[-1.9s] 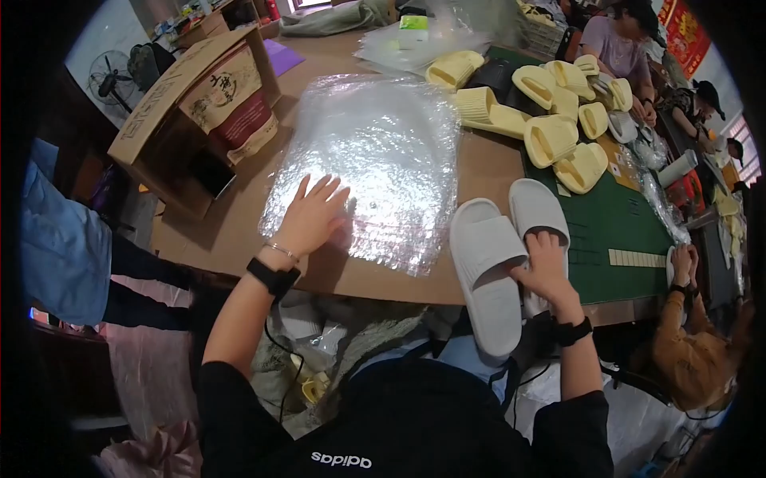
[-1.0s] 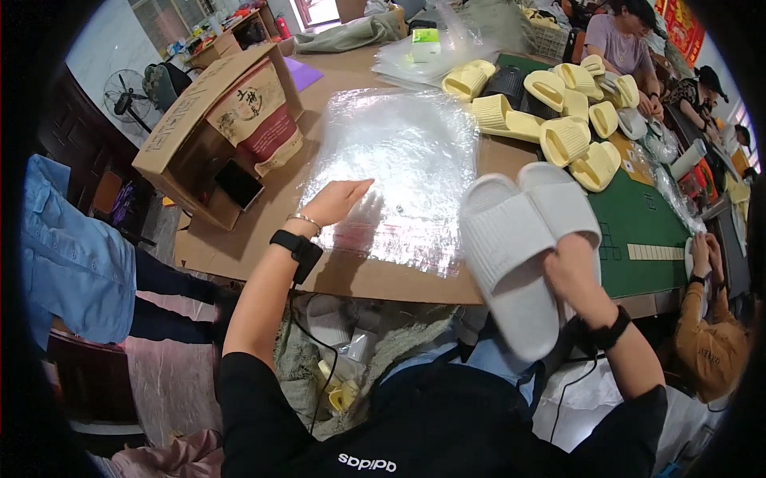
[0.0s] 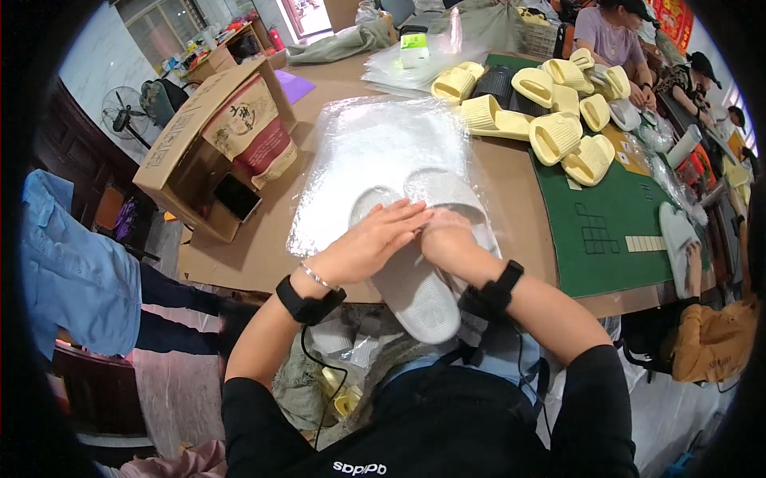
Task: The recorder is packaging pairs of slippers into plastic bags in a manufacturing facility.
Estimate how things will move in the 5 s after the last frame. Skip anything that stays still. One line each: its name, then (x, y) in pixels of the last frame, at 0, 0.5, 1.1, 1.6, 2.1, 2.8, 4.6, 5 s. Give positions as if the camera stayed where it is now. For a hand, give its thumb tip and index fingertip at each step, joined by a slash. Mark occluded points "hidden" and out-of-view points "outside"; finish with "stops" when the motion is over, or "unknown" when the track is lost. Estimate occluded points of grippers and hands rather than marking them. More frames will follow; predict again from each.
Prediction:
pair of light grey slippers: (419, 245) (398, 189) (411, 185) (412, 186) (398, 193) (396, 172) (347, 372) (348, 378)
clear plastic bag: (397, 191) (397, 194) (411, 190) (412, 191) (400, 190) (397, 170) (349, 372) (353, 378)
green woven sack: (347, 370) (347, 370) (347, 370) (347, 370) (347, 370) (347, 370) (308, 383) (299, 375)
left hand: (407, 238)/(425, 215) (382, 283)/(371, 220) (372, 245)/(358, 220) (360, 242)/(360, 252) (334, 228)/(339, 233) (324, 218)/(333, 217) (379, 412)/(379, 417) (317, 388)/(292, 375)
right hand: (418, 236)/(422, 234) (433, 296)/(439, 262) (482, 250)/(480, 223) (471, 237)/(469, 245) (482, 219)/(475, 227) (474, 209)/(465, 210) (360, 340)/(353, 335) (346, 356)/(340, 353)

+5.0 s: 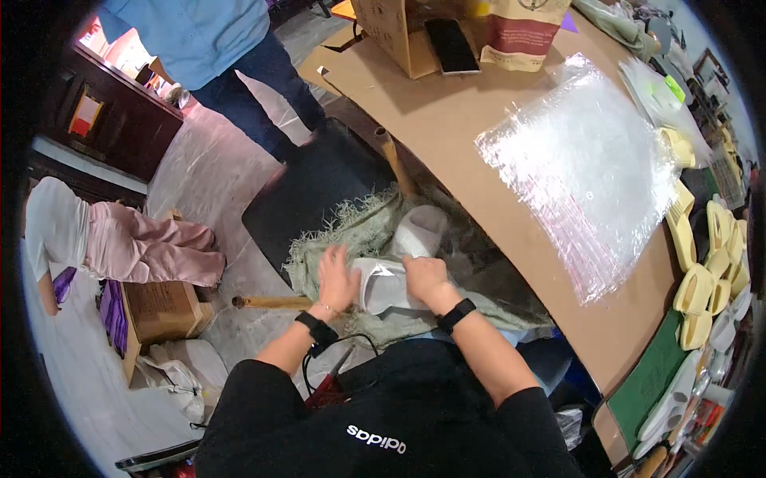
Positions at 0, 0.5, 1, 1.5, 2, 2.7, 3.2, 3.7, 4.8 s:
pair of light grey slippers: (389, 287) (374, 302) (370, 298) (366, 295) (362, 291) hidden hidden hidden hidden
clear plastic bag: (389, 287) (374, 302) (370, 298) (366, 295) (362, 291) hidden hidden hidden hidden
pair of yellow slippers: (703, 313) (703, 313) (703, 313) (703, 313) (678, 304) (698, 255) (638, 241) (629, 234) (628, 240)
left hand: (358, 275)/(347, 246) (335, 225)/(333, 224) (469, 281)/(471, 277) (594, 244)/(609, 216) unknown
right hand: (413, 273)/(409, 265) (408, 287)/(392, 271) (649, 299)/(659, 285) (694, 271)/(716, 268) (683, 309)/(686, 308) (708, 297)/(708, 271) (629, 271)/(641, 259) (601, 277)/(617, 263) (634, 229)/(632, 241)

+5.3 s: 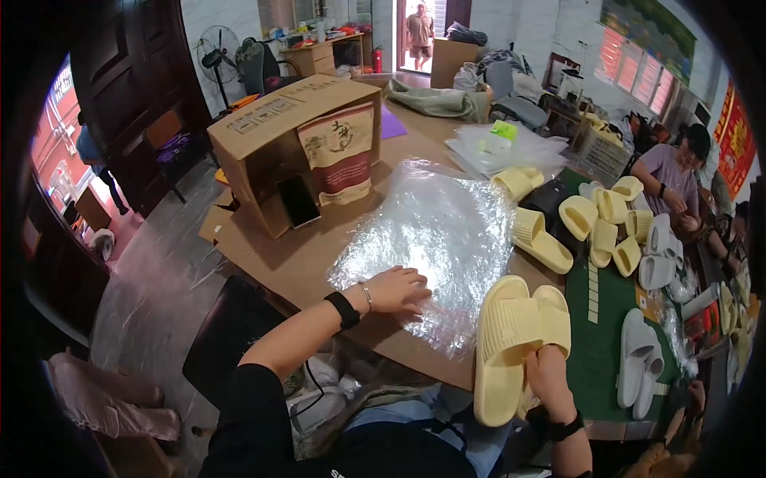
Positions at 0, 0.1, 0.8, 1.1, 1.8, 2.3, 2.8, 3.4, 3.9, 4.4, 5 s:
pair of yellow slippers: (521, 344) (520, 348) (512, 363) (506, 363) (505, 359) (475, 375) (461, 357) (453, 286) (454, 272) (451, 284) (438, 289)
clear plastic bag: (429, 251) (429, 252) (430, 254) (429, 251) (437, 254) (435, 253) (439, 247) (446, 264) (434, 263) (449, 280) (439, 288)
left hand: (417, 310)/(428, 294) (418, 308)/(428, 296) (433, 296)/(432, 292) (433, 310)/(444, 289) (449, 289)/(443, 287) (456, 274)/(450, 279) (460, 298)/(469, 288) (485, 352)/(501, 335) (464, 344)/(474, 314) (429, 325)/(406, 292) (370, 317)/(376, 306)
right hand: (529, 351)/(535, 362) (530, 357)/(536, 366) (522, 372)/(529, 381) (516, 372)/(524, 380) (512, 377)/(520, 368) (484, 384)/(492, 388) (463, 361)/(473, 368) (454, 326)/(453, 310) (470, 374)/(469, 366) (526, 348)/(540, 331) (506, 362)/(511, 341)

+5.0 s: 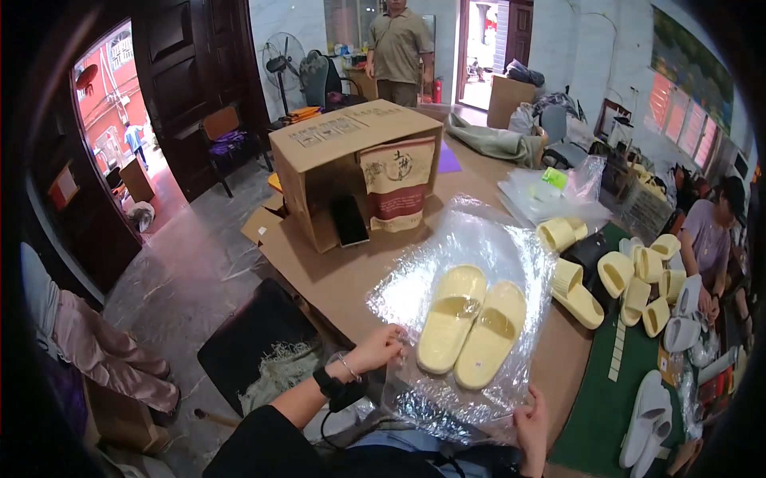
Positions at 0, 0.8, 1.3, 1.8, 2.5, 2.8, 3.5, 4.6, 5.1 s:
pair of yellow slippers: (472, 326) (468, 333) (476, 353) (442, 317) (280, 376) (312, 384) (370, 395) hidden hidden
clear plastic bag: (473, 325) (469, 327) (476, 332) (444, 314) (280, 375) (312, 388) (365, 398) hidden hidden
pair of light grey slippers: (647, 422) (647, 422) (647, 422) (647, 422) (647, 422) (647, 422) (647, 422) (647, 422) (623, 378)
green woven sack: (285, 380) (285, 380) (285, 380) (285, 380) (285, 380) (328, 427) (325, 398) (299, 391) (277, 382)
left hand: (401, 342)/(409, 333) (413, 360)/(417, 346) (434, 363)/(419, 342) (381, 366)/(384, 334) (254, 398)/(255, 380) (295, 395)/(300, 379) (343, 382)/(348, 376) (404, 401)/(403, 390) (431, 375)/(443, 365)
right hand: (522, 406)/(531, 387) (503, 403)/(513, 399) (507, 395)/(514, 380) (463, 404)/(479, 389) (372, 424)/(363, 406) (393, 427)/(389, 417) (389, 436)/(390, 437) (411, 442)/(409, 431) (613, 388)/(635, 383)

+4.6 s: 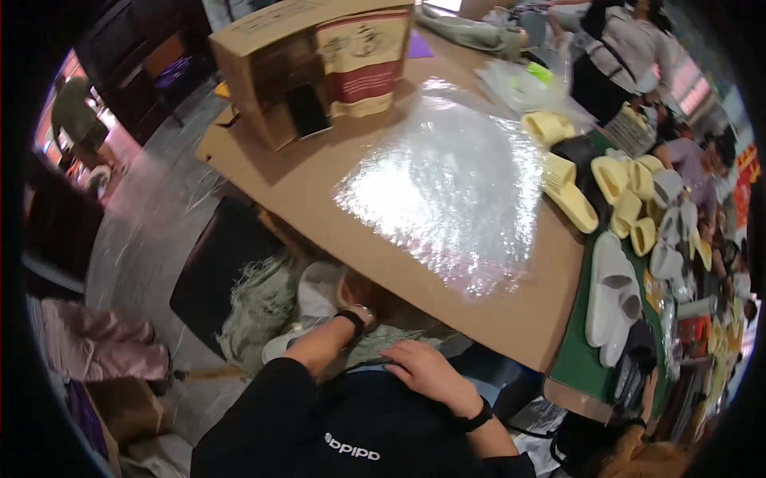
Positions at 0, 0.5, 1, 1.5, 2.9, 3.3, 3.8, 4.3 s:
pair of light grey slippers: (613, 296) (630, 308) (622, 300) (620, 285) (584, 342) (549, 353) (512, 331) (511, 279)
clear plastic bag: (445, 191) (445, 191) (473, 195) (476, 191) (480, 195) (481, 188) (490, 197) (493, 218)
green woven sack: (293, 317) (362, 340) stops
left hand: (401, 313)/(399, 301) (440, 287)/(452, 275) (464, 265)/(471, 248) (460, 280)/(486, 249) (484, 260)/(480, 262) (489, 223)/(498, 218) (495, 259)/(517, 247) (509, 318)/(537, 308)
right hand: (417, 364)/(415, 351) (617, 317)/(638, 316) (623, 300)/(623, 310) (626, 278)/(626, 291) (588, 332)/(590, 341) (550, 349)/(557, 327) (498, 338)/(507, 331) (511, 292)/(503, 274)

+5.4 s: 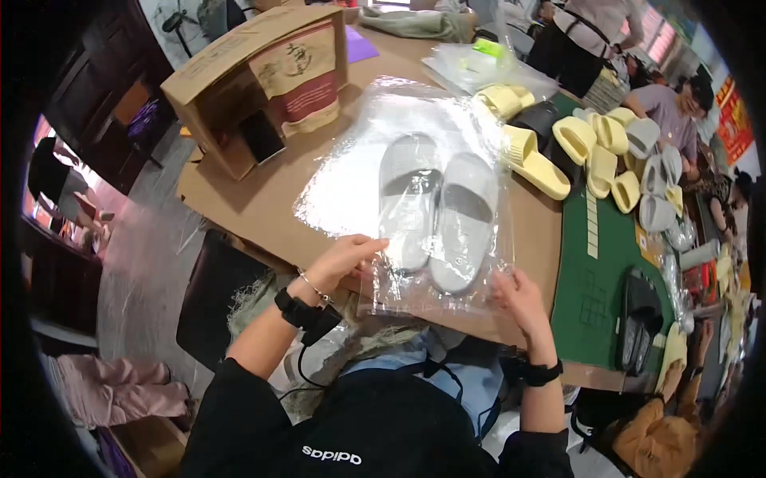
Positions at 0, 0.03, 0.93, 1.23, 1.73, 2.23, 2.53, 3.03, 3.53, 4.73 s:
pair of light grey slippers: (438, 213) (438, 213) (429, 213) (436, 206) (439, 205) (435, 204) (429, 205) (423, 209) (425, 207) (196, 271)
clear plastic bag: (437, 206) (437, 206) (430, 205) (436, 196) (440, 196) (434, 200) (428, 202) (423, 203) (434, 198) (194, 271)
left hand: (383, 242)/(379, 251) (384, 243)/(379, 251) (382, 255)/(391, 263) (391, 258)/(400, 264) (387, 266)/(397, 272) (357, 256)/(364, 261) (359, 256)/(362, 264) (326, 253)/(328, 254) (314, 222)/(328, 218) (159, 357)/(159, 337)
right hand: (502, 273)/(503, 273) (498, 276)/(501, 275) (425, 301)/(429, 301) (430, 286)/(431, 289) (444, 277)/(445, 285) (468, 291)/(471, 276) (454, 282)/(455, 286) (456, 303)/(459, 306) (456, 290)/(448, 285) (376, 359)/(357, 346)

